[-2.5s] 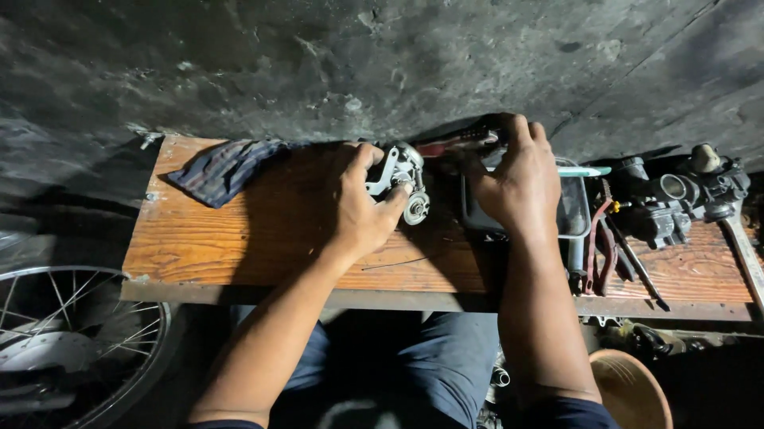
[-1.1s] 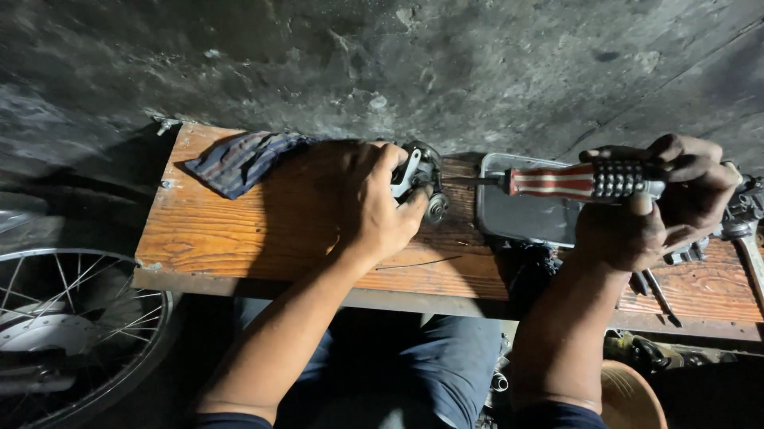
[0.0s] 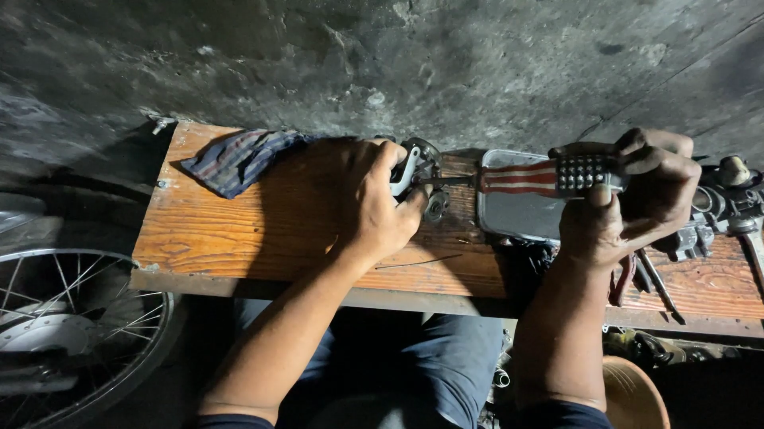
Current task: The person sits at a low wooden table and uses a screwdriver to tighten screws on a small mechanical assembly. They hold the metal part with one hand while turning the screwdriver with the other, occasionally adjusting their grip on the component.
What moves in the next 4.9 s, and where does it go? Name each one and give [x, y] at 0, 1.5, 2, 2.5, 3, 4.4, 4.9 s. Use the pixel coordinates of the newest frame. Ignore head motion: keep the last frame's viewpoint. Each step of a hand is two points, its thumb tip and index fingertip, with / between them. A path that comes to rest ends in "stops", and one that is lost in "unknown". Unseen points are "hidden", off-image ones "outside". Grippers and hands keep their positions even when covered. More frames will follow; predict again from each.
screwdriver with stars-and-stripes handle: [532, 179] [508, 207] stops
right hand: [604, 190]/[632, 169] [528, 249]/[599, 194] [530, 229]/[614, 172] [523, 223]/[602, 171] [507, 221]/[610, 182] [529, 236]/[610, 193] [510, 225]/[609, 186]

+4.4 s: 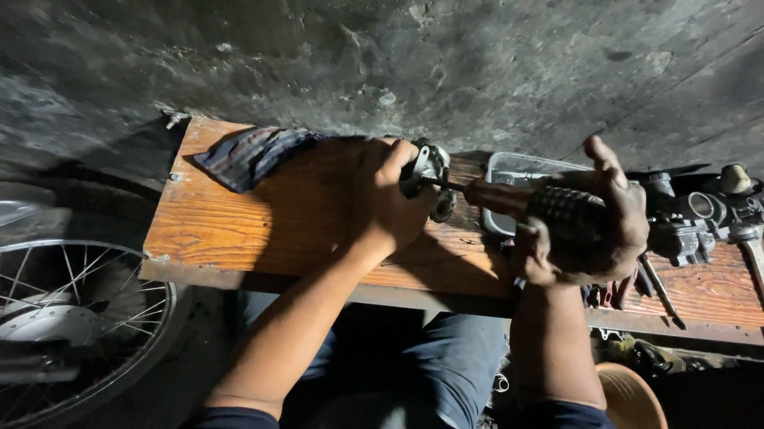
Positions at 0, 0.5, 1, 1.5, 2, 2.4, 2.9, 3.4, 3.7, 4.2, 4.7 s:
small metal carburetor with bracket: [424, 178] [425, 177] [423, 175] [429, 175] [415, 161] stops
screwdriver with stars-and-stripes handle: [513, 201] [516, 200] [518, 197] [537, 207] [532, 186] [533, 188] [533, 184] [530, 185] [527, 181] stops
left hand: [424, 189]/[415, 180] [427, 189]/[417, 179] [427, 187]/[423, 177] [449, 185]/[427, 178] [426, 186]/[422, 161] [427, 184]/[423, 166] [428, 185]/[420, 162] [431, 184]/[422, 163] [429, 184]/[419, 164] stops
right hand: [536, 232]/[616, 190] [518, 221]/[615, 183] [545, 213]/[572, 185] [584, 216]/[600, 175] [570, 201]/[589, 160] [566, 194]/[575, 149] [587, 180]/[595, 146] [585, 169]/[580, 153] [564, 179]/[597, 147] [578, 180]/[596, 152] [571, 178]/[590, 156]

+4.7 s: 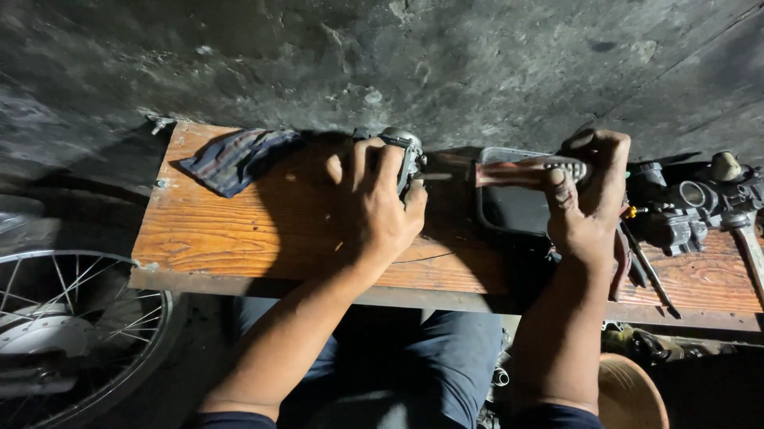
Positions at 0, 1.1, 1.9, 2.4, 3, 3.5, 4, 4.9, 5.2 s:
right hand: [558, 173]/[577, 150] [561, 170]/[563, 156] [558, 185]/[586, 148] [567, 179]/[583, 144] [554, 184]/[578, 145] [561, 186]/[582, 140] [556, 187]/[585, 139] [558, 181]/[586, 151] [554, 181]/[584, 142]

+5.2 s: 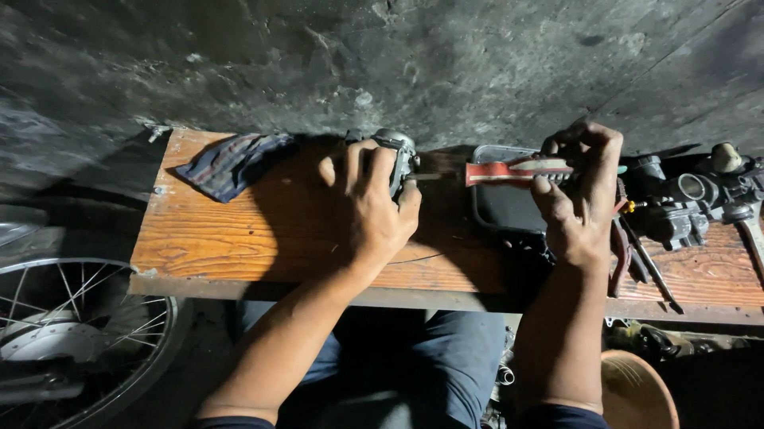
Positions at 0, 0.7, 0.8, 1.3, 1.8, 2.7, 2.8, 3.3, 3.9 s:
right hand: [543, 178]/[572, 138] [545, 175]/[564, 149] [548, 184]/[559, 147] [554, 180]/[562, 144] [548, 188]/[580, 133] [544, 183]/[575, 144] [548, 188]/[582, 145] [546, 179]/[568, 154] [541, 179]/[569, 143]

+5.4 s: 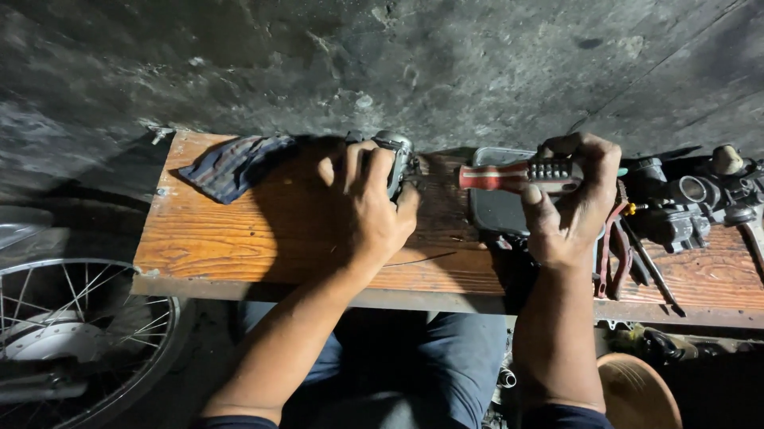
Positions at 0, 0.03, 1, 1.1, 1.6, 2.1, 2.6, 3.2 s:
small metal carburetor with bracket: [394, 164] [394, 164] [391, 165] [390, 163] [394, 171] [405, 169] [404, 173] [413, 179]
screwdriver with stars-and-stripes handle: [503, 176] [503, 176] [500, 179] [491, 183] [563, 179] [552, 186] [544, 189] [554, 177]
left hand: [403, 185]/[395, 167] [403, 185]/[394, 169] [402, 182]/[391, 168] [394, 184]/[383, 167] [406, 177]/[384, 169] [416, 172]/[393, 170] [410, 185]/[398, 156] [416, 199]/[406, 142]
right hand: [534, 191]/[570, 147] [534, 189]/[568, 150] [524, 188]/[547, 162] [518, 205]/[547, 173] [627, 192]/[630, 180] [604, 182]/[613, 167] [600, 185]/[610, 162] [613, 173]/[612, 154]

